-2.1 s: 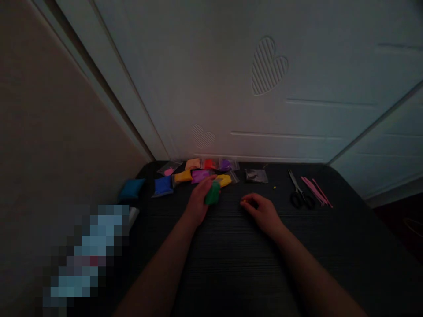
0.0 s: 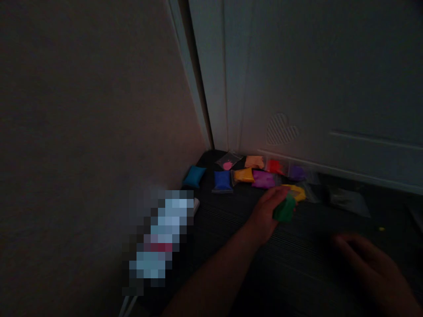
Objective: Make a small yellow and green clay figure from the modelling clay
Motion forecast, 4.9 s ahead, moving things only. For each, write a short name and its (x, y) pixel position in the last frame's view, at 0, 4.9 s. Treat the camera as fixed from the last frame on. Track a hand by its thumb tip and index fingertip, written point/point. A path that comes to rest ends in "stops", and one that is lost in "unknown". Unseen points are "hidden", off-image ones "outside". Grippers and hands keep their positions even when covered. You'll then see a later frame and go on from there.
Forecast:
bag of green clay: (285, 209) (300, 222)
right hand: (334, 245)/(330, 241) (345, 240)/(331, 230)

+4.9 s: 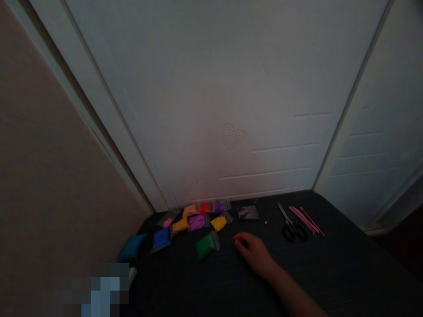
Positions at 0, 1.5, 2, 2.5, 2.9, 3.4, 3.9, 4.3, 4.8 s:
bag of green clay: (207, 246) (207, 246) (207, 246) (207, 246) (210, 240) (213, 243) (212, 243) (212, 243) (218, 244)
right hand: (239, 242)/(233, 240) (239, 241)/(233, 239) (239, 242)/(234, 240) (237, 244)/(235, 246) (235, 247)/(235, 251) (237, 256)/(238, 252) (239, 255)/(236, 250) (239, 258)/(235, 249) (238, 247)/(235, 242)

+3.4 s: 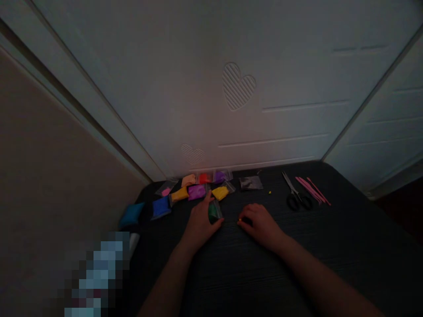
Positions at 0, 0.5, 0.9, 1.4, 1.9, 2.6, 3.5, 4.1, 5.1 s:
bag of green clay: (214, 212) (214, 212) (214, 213) (220, 214) (226, 216) (234, 192) stops
left hand: (222, 219)/(213, 193) (221, 217)/(212, 192) (221, 217)/(212, 192) (222, 219)/(218, 194) (221, 220)/(225, 201) (231, 199)/(232, 196) (236, 206)/(236, 203) (235, 204)/(237, 204) (239, 205)/(240, 211)
right hand: (240, 224)/(240, 221) (242, 224)/(238, 219) (242, 226)/(237, 218) (242, 217)/(238, 212) (239, 218)/(238, 222) (242, 203)/(240, 206) (240, 208)/(239, 209) (241, 208)/(239, 209) (246, 204)/(243, 206)

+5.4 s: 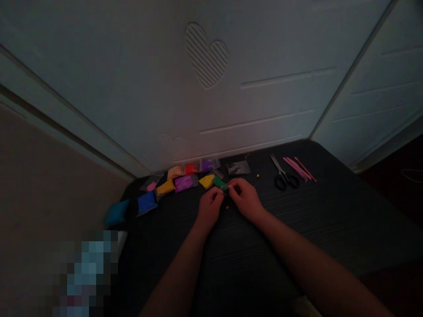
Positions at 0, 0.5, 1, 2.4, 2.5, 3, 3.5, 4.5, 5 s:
bag of green clay: (219, 184) (220, 183) (228, 186) (222, 191) (223, 191) (221, 190) (223, 192) stops
left hand: (223, 192)/(225, 199) (217, 194)/(218, 187) (225, 195)/(227, 182) (229, 197)/(224, 183) (230, 198)/(224, 183) (224, 196)/(220, 182) (224, 197)/(224, 185) (225, 200)/(228, 188) (225, 199)/(226, 187)

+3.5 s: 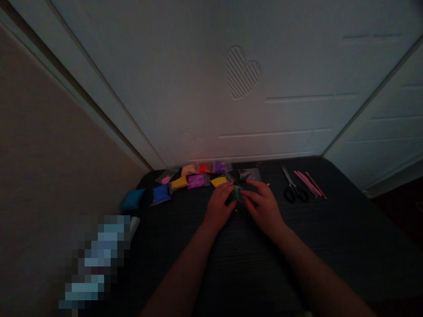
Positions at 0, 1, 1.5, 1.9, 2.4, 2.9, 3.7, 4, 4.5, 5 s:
bag of green clay: (236, 195) (236, 198) (236, 197) (235, 198) (235, 197) (227, 192) (219, 189) (216, 188) (210, 193) (210, 193)
left hand: (235, 200)/(237, 188) (236, 204)/(240, 192) (236, 202)/(239, 191) (236, 202)/(238, 190) (235, 202)/(237, 190) (230, 197)/(227, 185) (224, 193)/(217, 184) (221, 191)/(212, 184) (220, 189)/(215, 188) (216, 187)/(215, 190)
right hand: (247, 199)/(241, 193) (243, 199)/(239, 196) (244, 199)/(240, 194) (245, 198)/(240, 194) (244, 198)/(240, 195) (258, 185)/(250, 186) (255, 187)/(249, 187) (254, 188)/(249, 184) (252, 187)/(252, 193) (242, 204)/(240, 204)

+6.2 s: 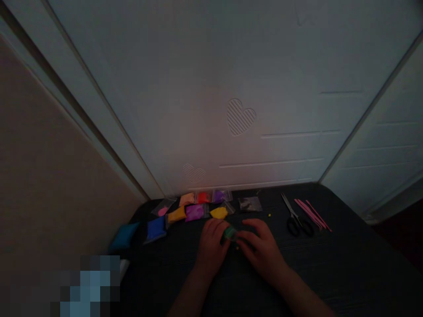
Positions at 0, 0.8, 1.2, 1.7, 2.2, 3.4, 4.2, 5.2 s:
bag of green clay: (229, 234) (229, 241) (228, 239) (231, 242) (232, 252) (235, 256) (228, 249) hidden
left hand: (227, 234)/(231, 227) (234, 247)/(236, 226) (238, 245)/(234, 228) (237, 242)/(235, 234) (231, 237)/(233, 236) (235, 239)/(239, 244) (230, 232)/(232, 237) (200, 223)/(199, 217)
right hand: (244, 242)/(237, 233) (241, 248)/(232, 238) (243, 244)/(240, 238) (246, 237)/(245, 238) (245, 240)/(248, 237) (242, 243)/(243, 247) (240, 241)/(243, 246) (246, 237)/(243, 230)

